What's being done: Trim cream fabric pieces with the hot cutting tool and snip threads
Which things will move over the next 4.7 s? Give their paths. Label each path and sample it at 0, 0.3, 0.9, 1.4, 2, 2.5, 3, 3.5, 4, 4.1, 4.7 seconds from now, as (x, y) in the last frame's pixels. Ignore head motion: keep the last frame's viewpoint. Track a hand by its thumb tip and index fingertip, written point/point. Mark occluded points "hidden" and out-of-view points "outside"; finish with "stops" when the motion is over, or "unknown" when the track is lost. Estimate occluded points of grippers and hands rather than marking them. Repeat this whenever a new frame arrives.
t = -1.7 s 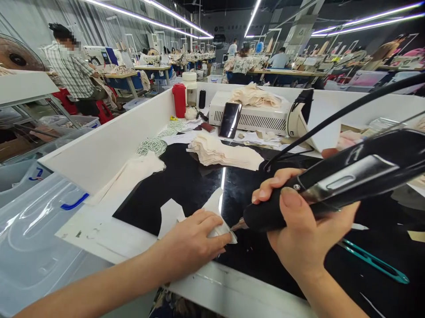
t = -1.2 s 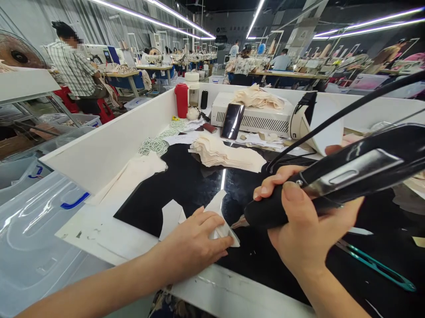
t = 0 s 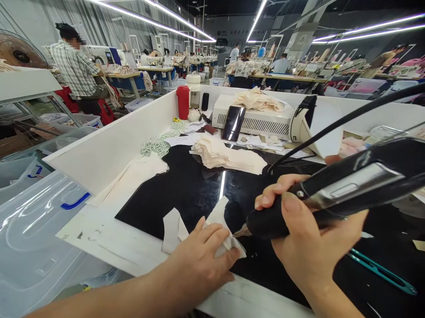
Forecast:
black hot cutting tool: (337, 190) (357, 219) (361, 218) (341, 205) (338, 194) (385, 211) hidden hidden (372, 188) (365, 187) (364, 177)
cream fabric piece: (209, 231) (213, 243) (212, 242) (212, 244) (213, 246) (221, 258) (221, 258) (222, 258) (223, 257) (223, 257) (222, 253)
left hand: (233, 274)/(240, 250) (236, 271)/(239, 257) (226, 258)/(233, 247) (226, 257)/(234, 247) (231, 263)/(235, 248) (230, 233)/(235, 233) (221, 244)/(231, 235) (218, 257)/(230, 240) (220, 257)/(231, 240) (220, 258)/(231, 241) (217, 254)/(229, 237)
right hand: (275, 190)/(326, 169) (294, 213)/(363, 176) (289, 212)/(361, 179) (283, 200)/(352, 166) (276, 191)/(322, 179) (289, 204)/(346, 176) (286, 204)/(345, 191) (290, 196)/(337, 192) (281, 188)/(324, 184) (276, 186)/(318, 185) (272, 176)/(311, 170)

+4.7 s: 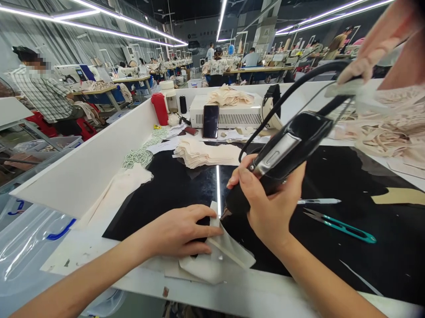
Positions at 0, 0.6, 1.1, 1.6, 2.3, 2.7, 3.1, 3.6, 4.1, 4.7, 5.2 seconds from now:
black hot cutting tool: (279, 159) (380, 146) hidden hidden hidden hidden hidden hidden hidden hidden hidden
cream fabric piece: (216, 250) (215, 252) (199, 272) (196, 277) (212, 274) (213, 283) (221, 279) (218, 278) stops
teal thread snips: (342, 227) (342, 227) (342, 227) (338, 225) (326, 228) (321, 255) (273, 290) (264, 293) (261, 291) (256, 295) (254, 290)
left hand: (211, 252)/(222, 233) (227, 237)/(227, 238) (202, 256)/(197, 262) (203, 265)/(198, 266) (249, 271)/(240, 261) (261, 287)/(252, 269) (259, 301)/(262, 291) (252, 298)/(251, 288) (246, 293)/(243, 285) (249, 302)/(251, 294) (248, 299)/(248, 296)
right hand: (239, 168)/(269, 156) (288, 196)/(294, 172) (263, 240)/(249, 217) (336, 248)/(315, 228) (332, 246)/(326, 230) (334, 271)/(305, 241) (284, 294)/(257, 278) (271, 297)/(248, 285) (271, 293)/(249, 291) (263, 296)/(240, 290) (260, 293)/(246, 298)

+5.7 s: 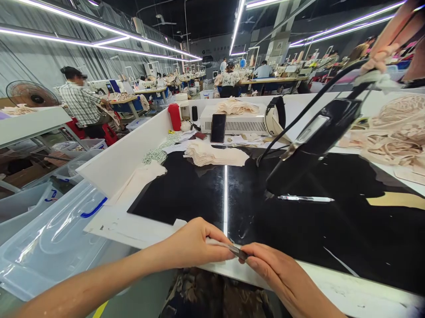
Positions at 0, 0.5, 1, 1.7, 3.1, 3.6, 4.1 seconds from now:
cream fabric piece: (213, 245) (213, 246) (213, 245) (215, 247) (215, 247) (236, 225) (211, 188)
teal thread snips: (242, 255) (242, 255) (239, 254) (240, 255) (271, 249) (304, 212) (304, 212)
left hand: (235, 255)/(237, 259) (233, 257)/(235, 264) (235, 254)/(234, 263) (234, 260)/(231, 271) (239, 260)/(236, 263) (241, 226)/(242, 225) (200, 161)/(200, 166)
right hand: (245, 253)/(239, 267) (245, 254)/(241, 271) (240, 256)/(233, 263) (240, 256)/(242, 272) (279, 260)/(269, 247) unknown

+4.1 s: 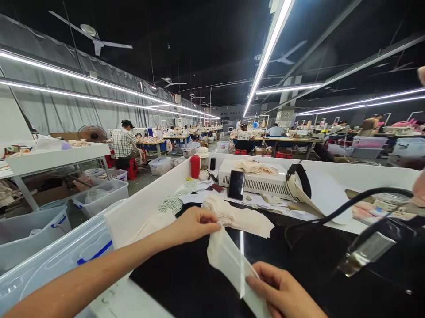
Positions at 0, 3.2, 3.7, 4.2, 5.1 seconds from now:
black hot cutting tool: (375, 261) (375, 261) (375, 261) (377, 262) (297, 225)
cream fabric piece: (232, 265) (232, 295) (235, 313) outside outside
left hand: (222, 227)/(220, 232) (211, 313)/(192, 305) outside outside outside
right hand: (245, 261)/(248, 274) (265, 317)/(264, 314) outside (361, 273)/(378, 238) (296, 239)/(300, 223)

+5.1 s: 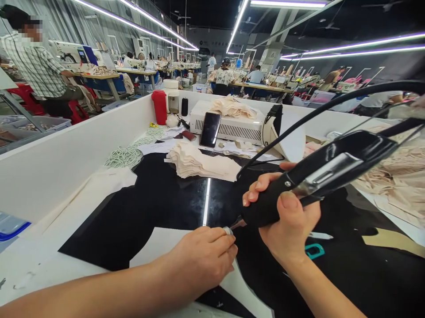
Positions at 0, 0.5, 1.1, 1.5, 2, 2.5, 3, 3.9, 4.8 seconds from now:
black hot cutting tool: (315, 177) (314, 177) (313, 176) (324, 174) (312, 176) (308, 176) (307, 179) (360, 202) (385, 239)
cream fabric piece: (199, 258) (196, 257) (194, 257) (195, 257) (195, 258) (195, 257) (195, 257) (186, 241) (183, 238)
left hand: (237, 265)/(238, 250) (231, 263)/(235, 249) (231, 263)/(234, 247) (230, 260)/(233, 248) (230, 259)/(233, 247) (230, 259)/(233, 247) (231, 262)/(232, 246) (217, 240)/(221, 229) (237, 285)/(239, 270)
right hand: (278, 190)/(283, 168) (273, 191)/(281, 171) (272, 191)/(280, 172) (282, 186)/(290, 169) (269, 187)/(278, 172) (266, 187)/(275, 173) (265, 192)/(270, 173) (316, 208)/(320, 185) (350, 253)/(340, 211)

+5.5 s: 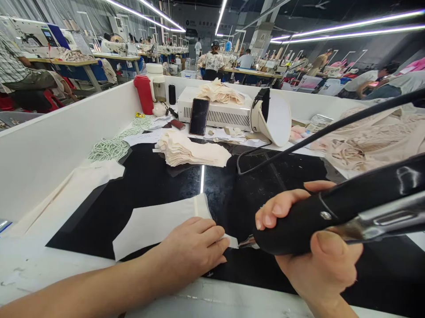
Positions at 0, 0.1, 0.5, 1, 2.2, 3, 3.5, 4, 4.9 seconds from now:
black hot cutting tool: (352, 212) (353, 211) (367, 216) (364, 214) (348, 205) (357, 222) (362, 226) (354, 176) hidden
cream fabric piece: (175, 223) (175, 224) (179, 226) (180, 229) (179, 230) (179, 230) (178, 230) (180, 235) (185, 245)
left hand: (226, 257)/(228, 245) (226, 257)/(228, 245) (225, 261)/(224, 251) (225, 268)/(218, 257) (225, 268)/(219, 259) (225, 267)/(218, 261) (224, 263)/(218, 260) unknown
right hand: (320, 227)/(312, 187) (310, 222)/(309, 188) (329, 231)/(325, 191) (336, 224)/(331, 187) (298, 213)/(308, 185) (312, 232)/(316, 195) (312, 234)/(320, 198) (304, 180)/(317, 168) unknown

